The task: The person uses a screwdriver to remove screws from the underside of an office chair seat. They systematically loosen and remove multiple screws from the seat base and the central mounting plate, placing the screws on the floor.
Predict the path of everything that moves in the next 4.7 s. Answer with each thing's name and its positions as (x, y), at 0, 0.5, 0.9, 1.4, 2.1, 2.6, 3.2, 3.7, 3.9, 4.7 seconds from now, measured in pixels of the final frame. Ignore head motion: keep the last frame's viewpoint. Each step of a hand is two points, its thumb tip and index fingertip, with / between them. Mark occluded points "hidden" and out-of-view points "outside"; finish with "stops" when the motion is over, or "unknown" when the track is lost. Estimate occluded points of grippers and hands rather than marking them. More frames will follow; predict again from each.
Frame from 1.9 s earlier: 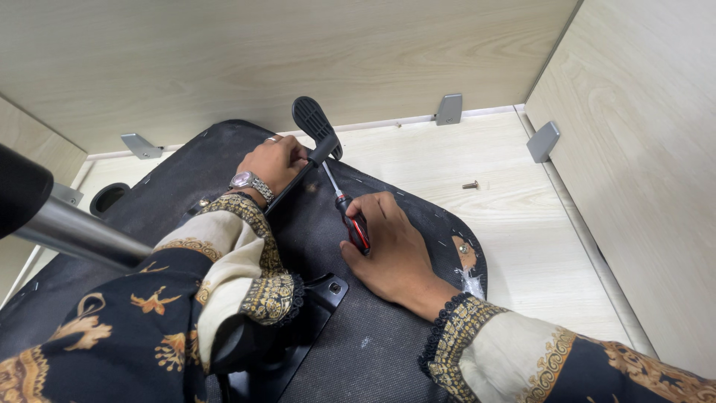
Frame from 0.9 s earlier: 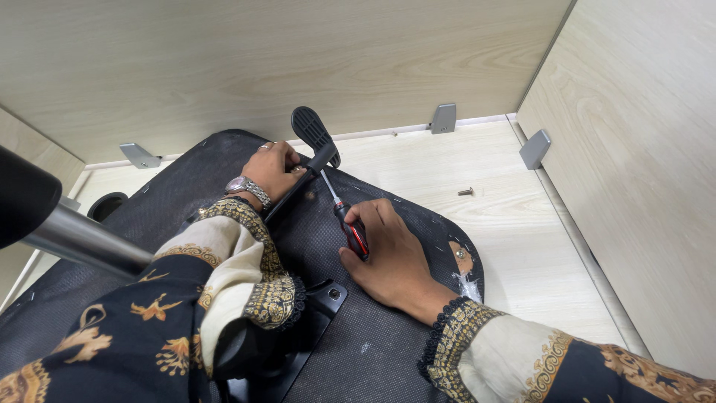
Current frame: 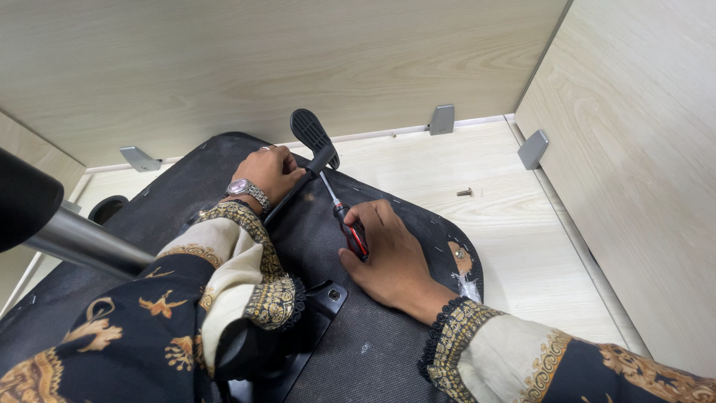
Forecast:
left hand: (299, 175)/(288, 177) (302, 171)/(289, 171) (301, 172)/(289, 169) (305, 170)/(292, 163) (305, 168)/(289, 172) (304, 167)/(286, 169) (313, 178)/(302, 166) (309, 179)/(303, 162) (301, 175)/(299, 165) (305, 172)/(290, 170)

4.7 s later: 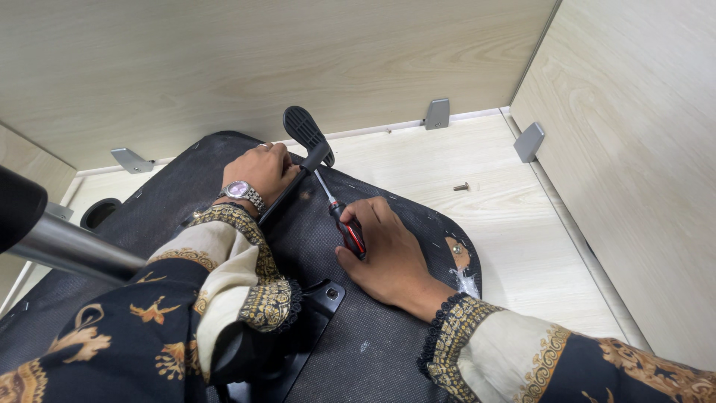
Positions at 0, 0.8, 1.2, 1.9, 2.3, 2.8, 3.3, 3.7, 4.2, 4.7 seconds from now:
small metal screw: hidden hidden hidden hidden hidden hidden (288, 160) (272, 137) (368, 149) (446, 159)
left hand: (298, 170)/(283, 168) (300, 177)/(293, 164) (297, 170)/(280, 168) (292, 170)/(291, 168) (291, 166)/(287, 165) (297, 165)/(280, 165) (295, 165)/(279, 161) (276, 139)/(275, 134) (396, 113)/(400, 106) (453, 162)/(449, 151)
right hand: (340, 254)/(348, 218) (339, 254)/(348, 220) (339, 254)/(347, 220) (339, 250)/(348, 217) (339, 251)/(348, 219) (339, 253)/(348, 217) (339, 252)/(349, 218) (340, 231)/(354, 217) (421, 152)/(407, 164) (469, 156)/(459, 159)

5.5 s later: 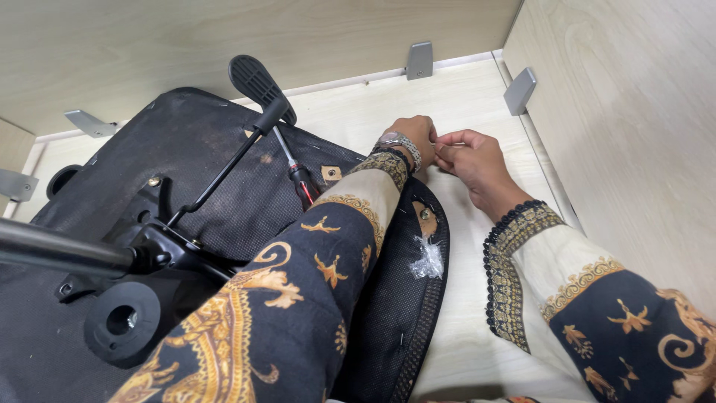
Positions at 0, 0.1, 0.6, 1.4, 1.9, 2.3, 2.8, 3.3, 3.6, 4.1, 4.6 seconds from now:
red and black screwdriver: (301, 179) (301, 179) (301, 179) (303, 188) (340, 226) (482, 176) (519, 125) (516, 112) (518, 130) (509, 135) (511, 133)
left hand: (436, 152)/(430, 141) (434, 152)/(429, 140) (385, 109)/(385, 87) (327, 190)/(294, 162) (354, 170)/(283, 156) (391, 141)/(395, 134) (405, 222)/(396, 175) (402, 216)/(395, 183) (404, 211)/(397, 183) (404, 199)/(400, 179) (408, 200)/(405, 180)
right hand: (437, 147)/(436, 144) (437, 149)/(437, 146) (414, 156)/(413, 152) (380, 198)/(370, 186) (336, 266)/(330, 181) (433, 100)/(434, 94) (500, 45)/(517, 40) (498, 51)/(530, 38) (490, 69)/(515, 51) (477, 68)/(505, 48) (468, 72)/(493, 55)

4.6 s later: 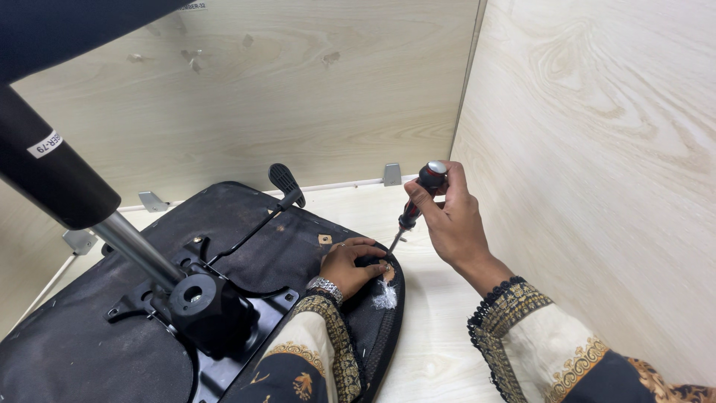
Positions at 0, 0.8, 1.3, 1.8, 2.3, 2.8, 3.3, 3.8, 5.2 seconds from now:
red and black screwdriver: (415, 207) (410, 217) (407, 216) (401, 219) (401, 220) (395, 221) (388, 226) stops
right hand: (408, 185)/(425, 178) (398, 195)/(417, 180) (396, 199)/(413, 183) (386, 201)/(405, 183) (385, 205)/(402, 187) (385, 203)/(398, 168) (377, 211)/(386, 186) (376, 199)/(377, 192) (395, 199)/(374, 177)

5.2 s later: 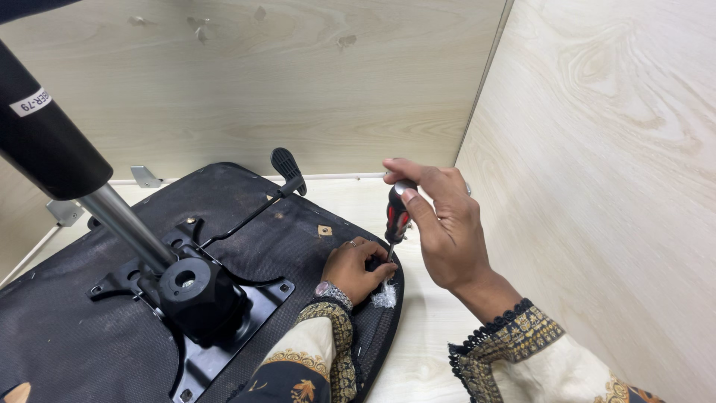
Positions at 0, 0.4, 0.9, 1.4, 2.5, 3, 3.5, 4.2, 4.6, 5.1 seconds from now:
red and black screwdriver: (396, 223) (403, 221) (402, 218) (405, 220) (414, 211) (406, 219) stops
right hand: (408, 192)/(388, 167) (406, 186)/(400, 176) (408, 186)/(405, 165) (409, 187)/(406, 175) (432, 172)/(418, 149) (421, 182)/(407, 171) (411, 189)/(396, 169) (400, 191)/(393, 177) (399, 189)/(399, 176) (394, 188)/(398, 175)

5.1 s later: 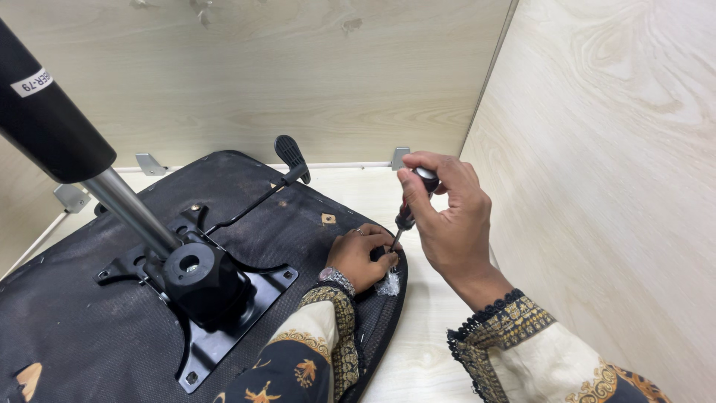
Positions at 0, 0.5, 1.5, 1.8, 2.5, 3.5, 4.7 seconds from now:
red and black screwdriver: (409, 209) (412, 208) (421, 206) (448, 198) (419, 281) (420, 272) (417, 279)
right hand: (402, 176)/(406, 162) (433, 175)/(418, 159) (407, 191)/(429, 156) (435, 179)/(470, 158) (412, 298)/(419, 288) (398, 257)/(402, 266) (390, 273)/(397, 271)

